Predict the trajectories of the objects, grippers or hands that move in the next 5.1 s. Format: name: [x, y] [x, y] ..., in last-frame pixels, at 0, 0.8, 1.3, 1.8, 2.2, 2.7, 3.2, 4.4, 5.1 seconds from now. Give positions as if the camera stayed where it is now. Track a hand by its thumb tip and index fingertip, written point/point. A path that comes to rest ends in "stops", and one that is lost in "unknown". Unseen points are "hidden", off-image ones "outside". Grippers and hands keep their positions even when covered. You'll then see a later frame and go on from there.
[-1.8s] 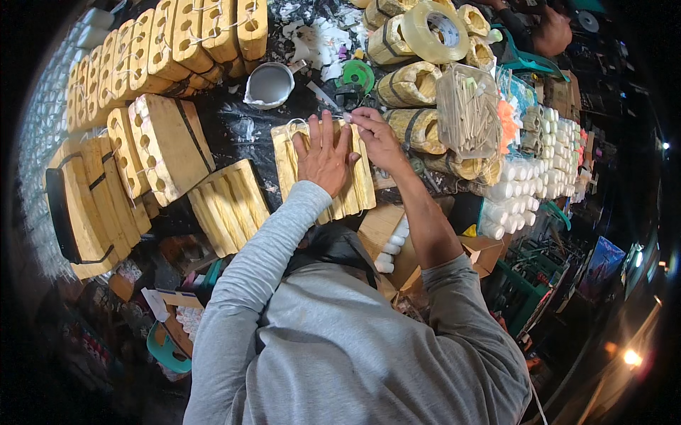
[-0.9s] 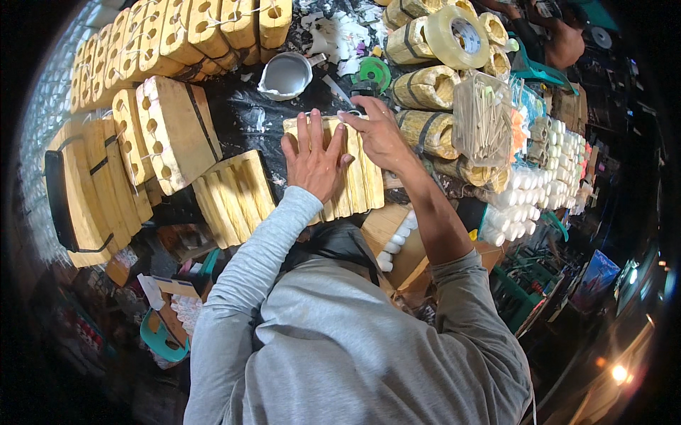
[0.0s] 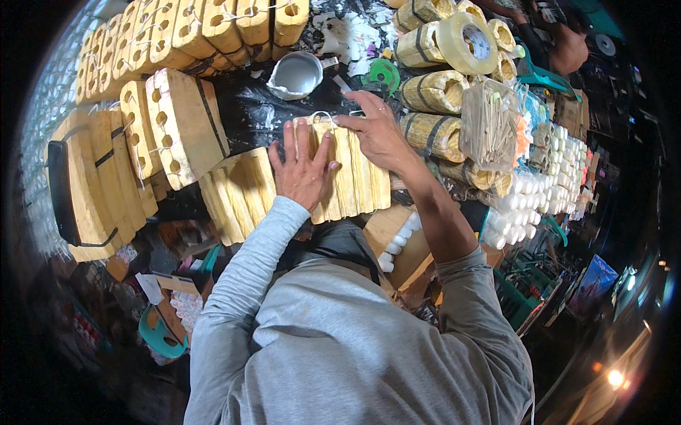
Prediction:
grooved yellow mold half with white wicks: [346, 168] [336, 169] [333, 172] [324, 175] [325, 176] [306, 185] stops
grooved yellow mold cover half: [240, 195] [240, 195] [240, 195] [240, 195] [240, 195] [240, 195] [258, 186] [371, 211] [355, 167]
left hand: [333, 164]/[326, 134] [335, 164]/[326, 133] [326, 161]/[317, 132] [326, 160]/[318, 131] [327, 159]/[319, 129] [315, 185]/[302, 154] [237, 224]/[240, 221] [341, 259]/[331, 221] [329, 201]/[311, 182]
right hand: [361, 131]/[339, 120] [352, 124]/[339, 114] [374, 81]/[365, 66] [342, 112]/[318, 123] [326, 118]/[318, 126] [404, 176]/[401, 176] [387, 268]/[390, 269] [386, 211]/[399, 194] [364, 170]/[386, 157]

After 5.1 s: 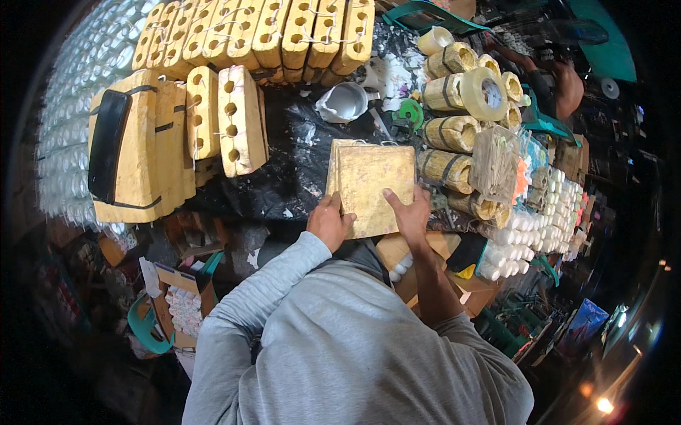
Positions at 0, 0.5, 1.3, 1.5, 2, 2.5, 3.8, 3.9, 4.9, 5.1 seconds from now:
grooved yellow mold half with white wicks: [339, 175] [373, 188] [294, 253] [262, 257] [222, 271] [214, 277] [230, 257] [225, 256] [206, 277] [205, 283]
grooved yellow mold cover half: [377, 190] [370, 193] [292, 241] [267, 247] [238, 261] [232, 260] [240, 243] [235, 244] [219, 262] [219, 268]
black rubber band: hidden hidden hidden hidden [342, 159] hidden [281, 202] [280, 203] [287, 184] [289, 180]
left hand: [351, 217]/[337, 198] [349, 212]/[334, 201] [274, 272]/[258, 238] [248, 280]/[229, 250] [228, 292]/[207, 268] [219, 289]/[200, 266] [221, 268]/[208, 244] [217, 269]/[204, 245] [204, 288]/[187, 267] [204, 292]/[188, 272]
right hand: [386, 193]/[404, 185] [381, 197]/[393, 188] [325, 228]/[323, 211] [384, 137]/[393, 137] [349, 174]/[349, 167] [301, 175]/[315, 174] [278, 192]/[287, 190] [276, 192]/[286, 191] [290, 173]/[302, 173] [285, 184]/[294, 176]

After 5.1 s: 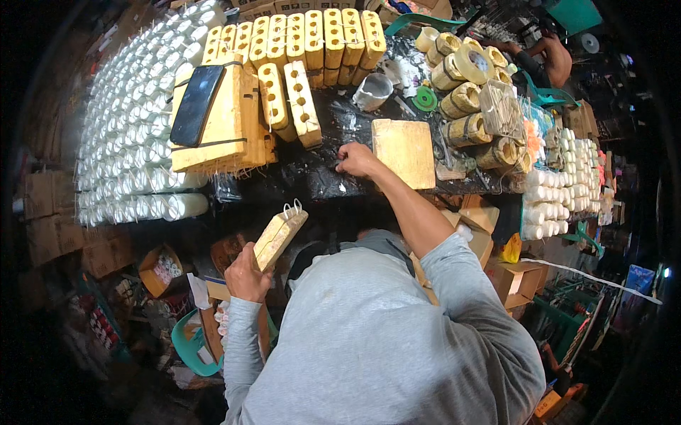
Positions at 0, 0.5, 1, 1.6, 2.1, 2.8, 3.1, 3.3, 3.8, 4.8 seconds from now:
grooved yellow mold half with white wicks: [276, 237] [273, 232] [311, 186] [324, 174] [334, 171] [341, 164] [326, 178] [328, 176] [326, 176] [312, 182]
grooved yellow mold cover half: [283, 242] [282, 238] [316, 194] [329, 182] [338, 178] [347, 169] [331, 185] [333, 184] [331, 183] [319, 189]
black rubber band: [339, 165] [330, 156] [335, 159] [350, 164] [359, 155] [330, 172] [336, 174] [339, 173] [341, 166] [317, 182]
left hand: [267, 268]/[253, 244] [265, 267]/[249, 241] [293, 218]/[287, 189] [305, 200]/[302, 182] [311, 199]/[310, 178] [322, 190]/[317, 174] [307, 205]/[301, 184] [308, 209]/[302, 187] [307, 199]/[305, 186] [296, 217]/[292, 189]
right hand: [337, 168]/[344, 161] [325, 159]/[328, 162] [332, 155]/[334, 153] [344, 157]/[344, 159] [361, 155]/[360, 137] [338, 185]/[345, 171] [336, 191]/[351, 185] [342, 189]/[356, 194] [343, 151]/[349, 171] [444, 214]/[446, 218]

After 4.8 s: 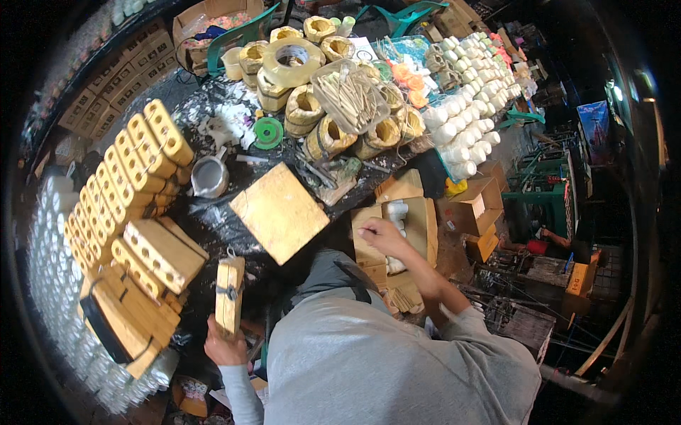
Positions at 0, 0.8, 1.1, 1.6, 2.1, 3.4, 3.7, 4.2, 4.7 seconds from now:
grooved yellow mold half with white wicks: [225, 295] [224, 315] [230, 307] [233, 296] [227, 301] [258, 357] [254, 362] [232, 355] [227, 328]
grooved yellow mold cover half: [234, 296] [235, 317] [240, 308] [242, 296] [240, 300] [247, 348] [245, 359] [224, 353] [219, 326]
black rubber band: [228, 292] [230, 328] [236, 321] [239, 293] [228, 293] [217, 356] hidden hidden hidden
black rubber band: hidden hidden hidden [368, 174] [282, 211] [282, 211] [292, 210] [247, 245] [256, 256]
left hand: [236, 333]/[215, 315] [244, 350]/[217, 343] [248, 344]/[223, 332] [246, 333]/[224, 317] [248, 336]/[224, 323] [246, 377]/[223, 374] [257, 384]/[234, 386] [237, 378]/[218, 378] [229, 352]/[209, 348]
right hand: [357, 232]/[362, 232] [403, 168]/[396, 173] [318, 206]/[318, 189] [348, 179]/[348, 167] [284, 261]/[282, 249] [249, 230]/[252, 219] [288, 212]/[283, 212] [240, 255]/[236, 239] [247, 251]/[247, 247]

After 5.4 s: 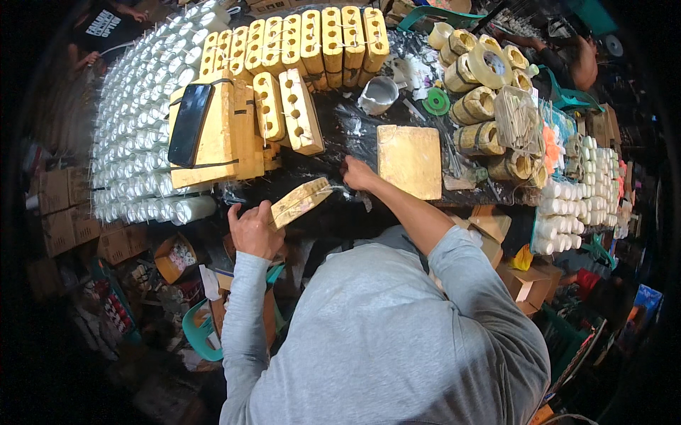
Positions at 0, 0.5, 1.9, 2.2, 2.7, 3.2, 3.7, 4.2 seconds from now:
grooved yellow mold half with white wicks: [301, 206] [320, 190] [333, 182] [320, 192] [353, 189] [342, 109] [326, 103] [327, 104]
grooved yellow mold cover half: [297, 198] [317, 182] [329, 173] [312, 183] [343, 180] [329, 111] [314, 104] [315, 105]
black rubber band: [345, 173] [346, 176] [324, 186] [288, 193] [354, 180] hidden hidden hidden
left hand: [278, 226]/[268, 212] [301, 207]/[296, 191] [314, 193]/[312, 180] [296, 211]/[290, 189] [337, 216]/[329, 192] [337, 161]/[327, 166] [333, 155]/[325, 165] [327, 169]/[315, 175]
right hand: [342, 171]/[346, 165] [347, 167]/[352, 165] [368, 202]/[374, 198] [362, 215]/[369, 209] [356, 174]/[357, 167] [329, 118]/[343, 111] [310, 111]/[330, 101] [316, 115]/[340, 100]

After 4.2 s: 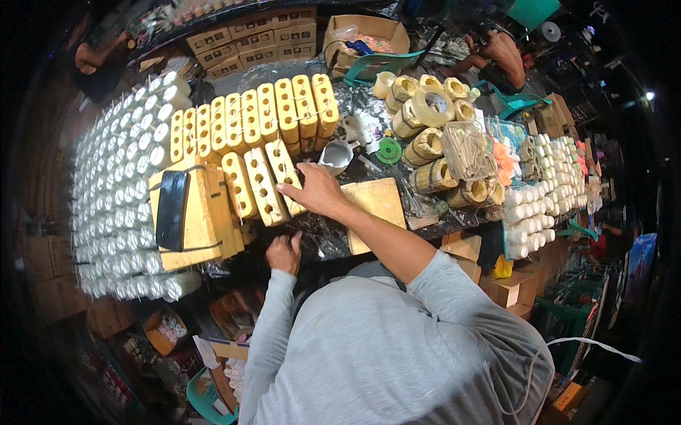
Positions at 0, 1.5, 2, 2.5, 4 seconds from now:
left hand: [299, 233]/[290, 241] [291, 326]/[279, 330] [312, 281]/[302, 277] [354, 248]/[335, 228] [362, 261]/[354, 244]
right hand: [282, 188]/[302, 169] [365, 138]/[366, 135] [397, 218]/[397, 207] [387, 241]/[400, 234] [393, 247]/[402, 241]

